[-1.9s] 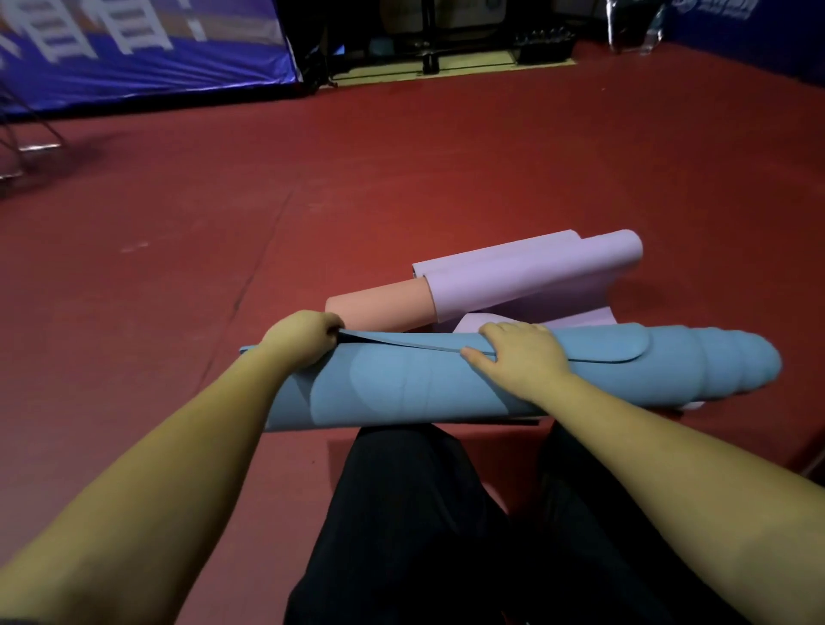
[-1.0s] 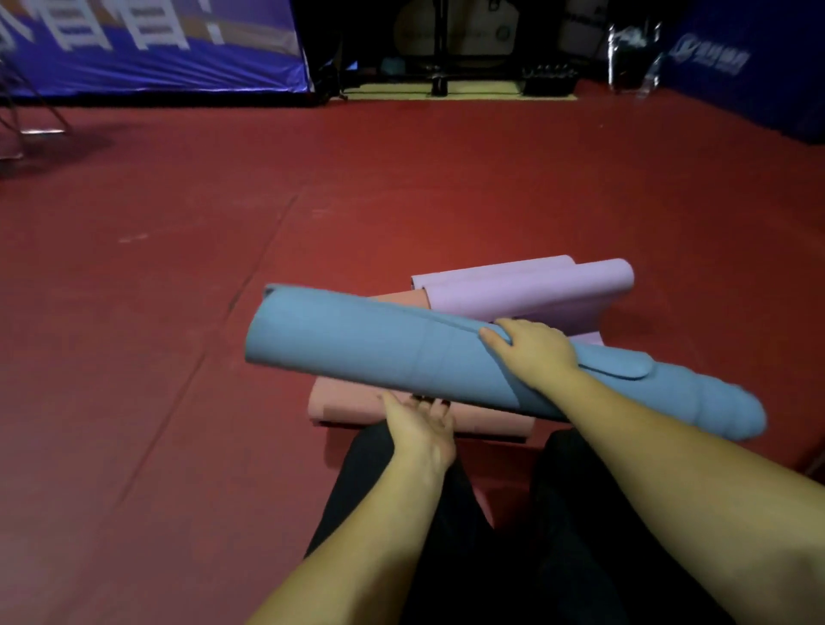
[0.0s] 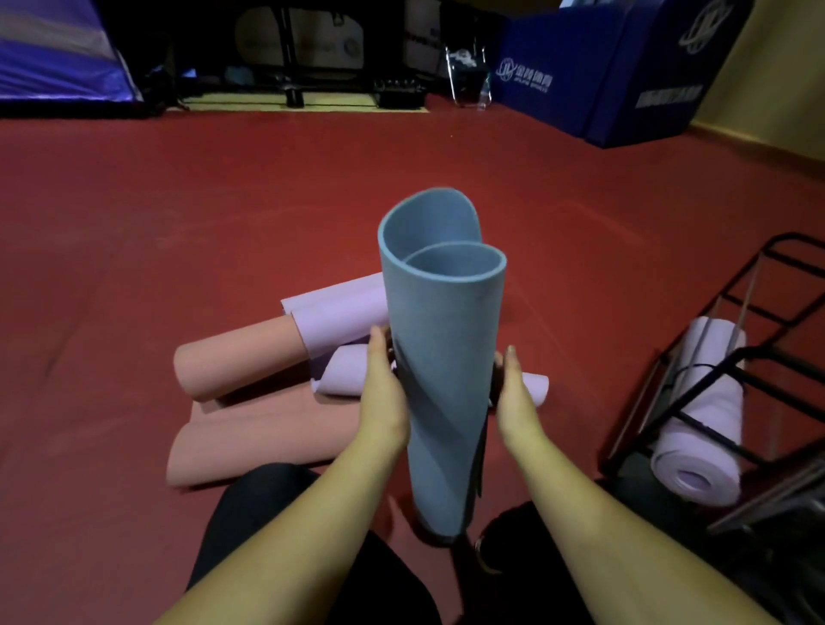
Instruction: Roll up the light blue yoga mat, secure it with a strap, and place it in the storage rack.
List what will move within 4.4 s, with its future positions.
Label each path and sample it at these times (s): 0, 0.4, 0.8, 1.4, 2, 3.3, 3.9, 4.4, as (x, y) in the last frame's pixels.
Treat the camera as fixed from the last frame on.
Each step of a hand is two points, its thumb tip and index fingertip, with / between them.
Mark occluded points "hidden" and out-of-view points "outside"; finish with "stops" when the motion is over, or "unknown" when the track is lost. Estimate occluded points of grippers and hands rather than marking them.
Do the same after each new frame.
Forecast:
light blue yoga mat: (443, 361) (478, 392) (482, 414) (493, 412) (490, 430) (479, 416) (452, 435) (448, 421)
left hand: (389, 334)/(419, 336) (418, 309)/(445, 310) (450, 318)/(457, 315) (477, 306)/(481, 316) (462, 335)/(457, 337) (428, 332)/(431, 313) (410, 346)/(421, 336) (423, 351)/(425, 340)
right hand: (504, 350)/(470, 360) (537, 294)/(497, 297) (535, 341)/(514, 317) (538, 349)/(525, 334) (535, 342)/(519, 353) (549, 306)/(521, 297) (488, 341)/(466, 348) (470, 360)/(465, 352)

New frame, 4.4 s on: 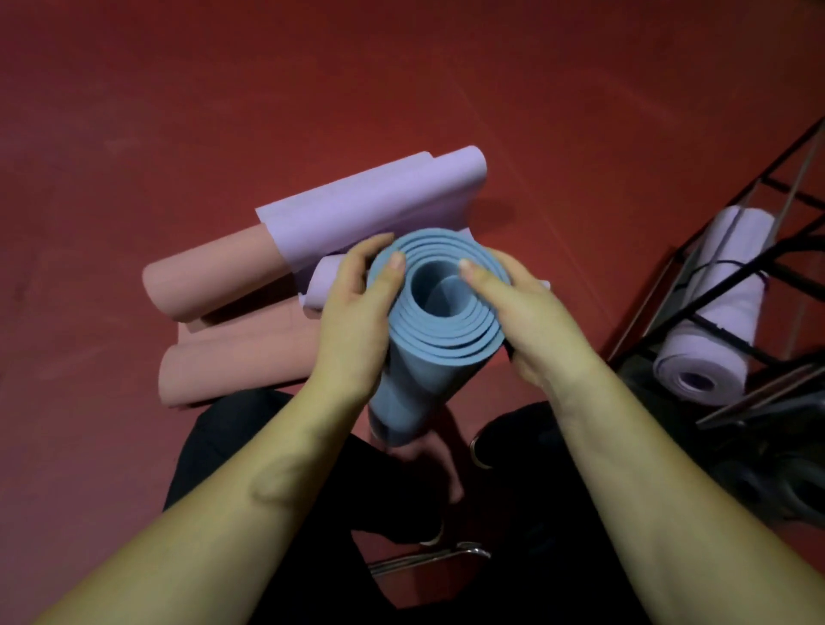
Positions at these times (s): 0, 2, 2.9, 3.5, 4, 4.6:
light blue yoga mat: (429, 345) (669, 384) (460, 377) (467, 385) (468, 375) (476, 381)
black elastic strap: hidden (657, 461) (482, 217) (481, 274) (496, 253) (483, 275)
left hand: (395, 262)/(398, 248) (675, 401)/(672, 378) (461, 366)/(445, 311) (491, 356)/(470, 303) (481, 332)/(439, 298) (489, 362)/(438, 319)
right hand: (456, 271)/(451, 261) (631, 464)/(633, 464) (491, 219)/(475, 218) (498, 274)/(478, 266) (556, 267)/(548, 274) (518, 256)/(521, 290)

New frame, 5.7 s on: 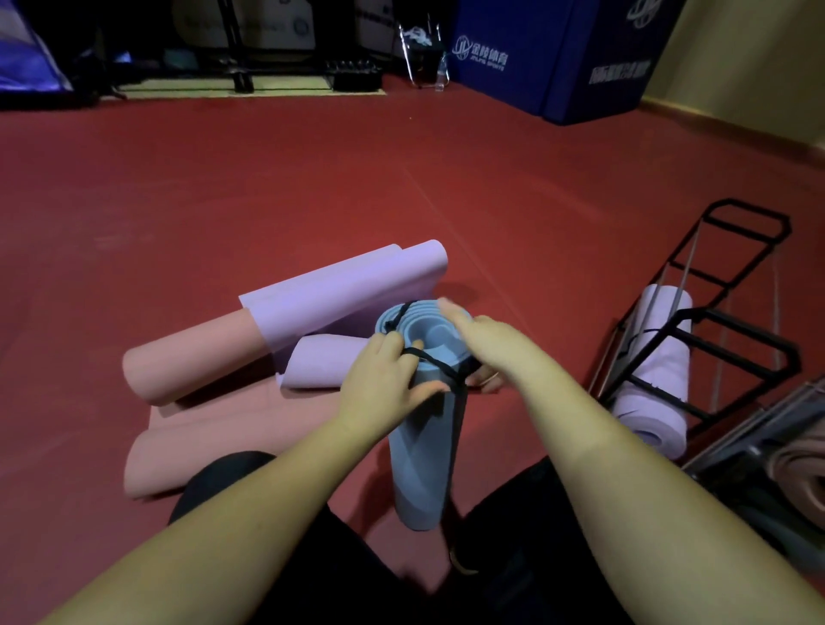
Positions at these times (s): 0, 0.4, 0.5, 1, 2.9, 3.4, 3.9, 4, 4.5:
light blue yoga mat: (424, 423) (447, 417) (453, 416) (459, 417) (437, 361) (433, 371) (430, 379) (425, 378) (467, 302)
black elastic strap: (432, 360) (446, 365) (447, 366) (459, 399) (433, 418) (429, 440) (426, 460) (425, 458) (442, 350)
left hand: (442, 382)/(409, 353) (422, 388)/(419, 368) (405, 378)/(388, 376) (409, 379)/(403, 391) (411, 337)/(425, 344) unknown
right hand: (441, 306)/(459, 338) (476, 342)/(491, 343) (488, 341)/(502, 343) (496, 340)/(509, 343) (471, 357)/(461, 368) unknown

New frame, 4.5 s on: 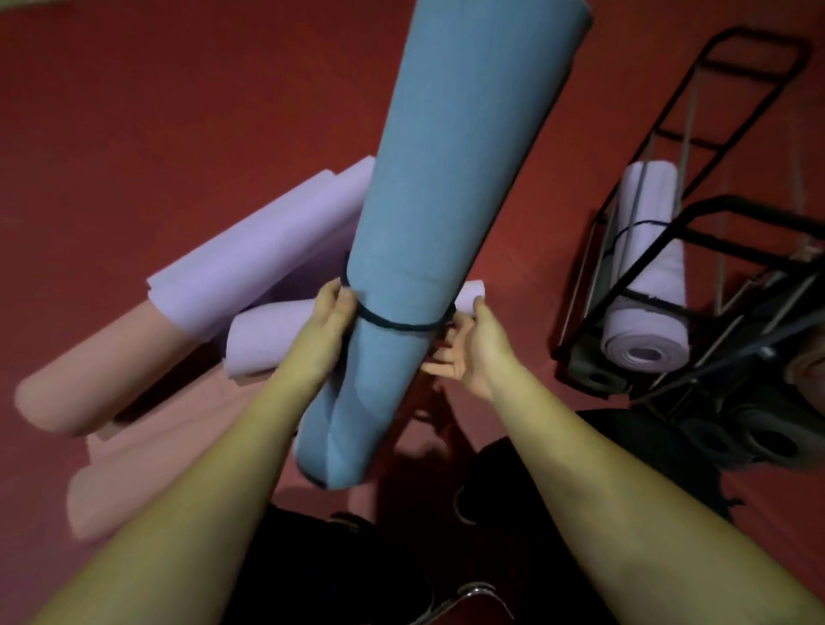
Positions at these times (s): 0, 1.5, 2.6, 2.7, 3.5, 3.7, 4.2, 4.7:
light blue yoga mat: (419, 251) (586, 461) (614, 399) (637, 382) (744, 334) (747, 318) (755, 289) (764, 238)
black elastic strap: (398, 323) (622, 388) (661, 337) (684, 314) (760, 252) (768, 238) (770, 217) (781, 175)
left hand: (353, 282)/(361, 286) (638, 413)/(590, 388) (659, 350)/(616, 344) (664, 334)/(631, 330) (764, 318)/(679, 301) (746, 316)/(674, 312) (736, 338)/(666, 338) (738, 301)/(677, 297)
right hand: (474, 302)/(436, 311) (663, 416)/(583, 415) (702, 355)/(644, 376) (718, 333)/(667, 354) (757, 362)/(729, 373) (743, 346)/(736, 359) (747, 333)/(726, 350) (748, 298)/(738, 308)

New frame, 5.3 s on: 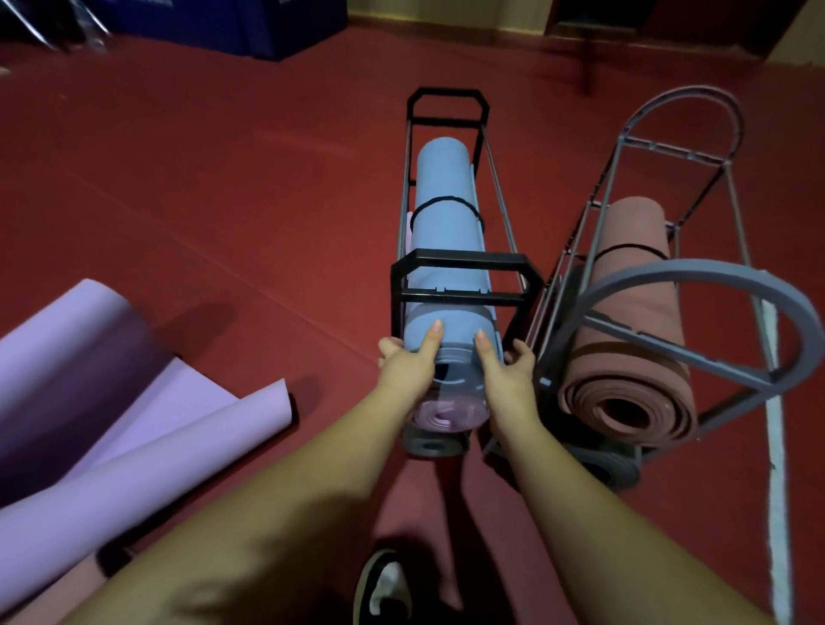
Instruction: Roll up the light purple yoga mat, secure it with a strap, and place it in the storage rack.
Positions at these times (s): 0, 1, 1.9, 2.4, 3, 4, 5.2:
light blue yoga mat: (449, 251) (438, 296) stops
light purple yoga mat: (113, 419) (113, 419) (108, 444) (94, 470) outside outside outside
left hand: (441, 319)/(410, 345) outside (22, 590)/outside outside outside unknown
right hand: (472, 331)/(506, 341) (46, 579)/(82, 561) (162, 519)/(167, 466) (120, 571)/(103, 533) outside outside outside

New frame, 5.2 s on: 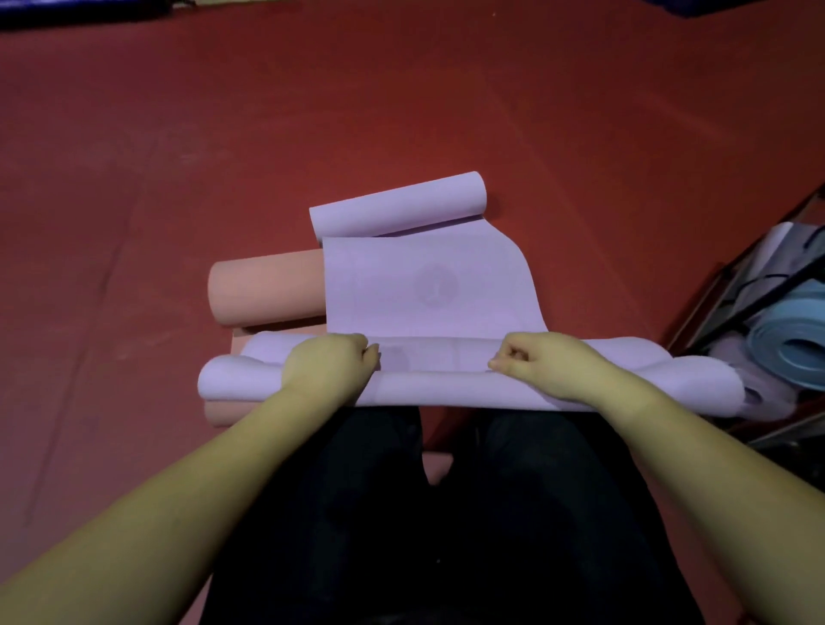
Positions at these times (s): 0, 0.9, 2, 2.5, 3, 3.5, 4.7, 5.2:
light purple yoga mat: (438, 309) (441, 304) (443, 296) (440, 299) (443, 290) stops
left hand: (368, 341)/(354, 361) (384, 332)/(359, 358) (373, 291)/(352, 318) (367, 320)/(346, 349) (381, 324)/(350, 355) (368, 305)/(350, 339) (362, 310)/(342, 332) (364, 331)/(346, 353)
right hand: (489, 361)/(508, 370) (491, 412)/(523, 374) (533, 303)/(550, 324) (507, 328)/(518, 348) (509, 334)/(523, 346) (521, 317)/(542, 338) (507, 316)/(520, 337) (503, 321)/(517, 335)

